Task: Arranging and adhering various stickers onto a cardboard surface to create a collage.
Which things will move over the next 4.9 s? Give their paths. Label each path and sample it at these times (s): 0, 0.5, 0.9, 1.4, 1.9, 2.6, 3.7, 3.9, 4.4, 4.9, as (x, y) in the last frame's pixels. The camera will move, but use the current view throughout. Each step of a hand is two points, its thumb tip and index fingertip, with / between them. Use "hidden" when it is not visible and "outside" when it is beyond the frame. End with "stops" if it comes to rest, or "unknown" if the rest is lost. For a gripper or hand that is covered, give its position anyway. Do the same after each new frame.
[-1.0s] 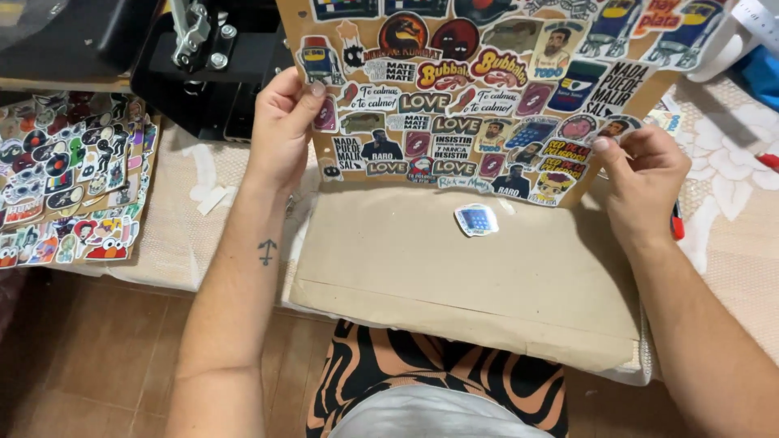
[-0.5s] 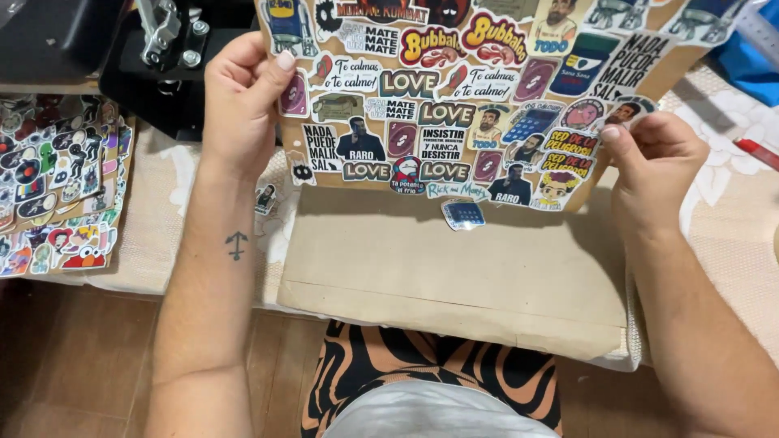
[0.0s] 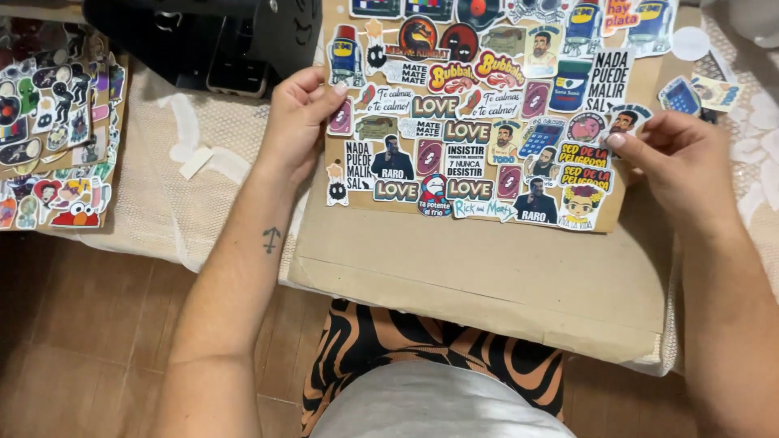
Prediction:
cardboard sheet with sticker collage: (487, 100) (472, 125) (469, 113) (465, 111) (474, 124) (482, 114) (485, 118) stops
cream TODO portrait sticker: (716, 92) (716, 92) (716, 92) (716, 92) (716, 92) (716, 92) outside outside outside outside
left hand: (347, 87)/(351, 76) (324, 102)/(290, 50) (395, 279)/(402, 201) (382, 287)/(399, 200) (515, 257)/(551, 194) (546, 214)/(591, 180) (550, 226)/(586, 196) (562, 228)/(597, 186) (564, 238)/(596, 189) (559, 233)/(598, 187)
right hand: (610, 140)/(625, 143) (648, 114)/(670, 112) (438, 268)/(451, 220) (439, 273)/(456, 214) (668, 180)/(745, 82) (656, 103)/(661, 89) outside outside outside outside

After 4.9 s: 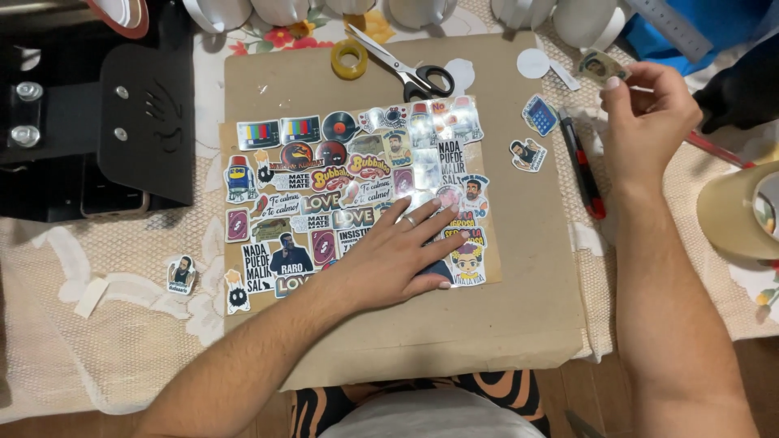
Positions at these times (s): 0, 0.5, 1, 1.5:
cream TODO portrait sticker: (600, 68) (501, 132) stops
black soot sprite sticker with star: (564, 74) (566, 77) (578, 83) (490, 147)
right hand: (618, 81)/(622, 75) (563, 88)/(584, 71) (579, 99)/(575, 92) (497, 145)/(501, 142)

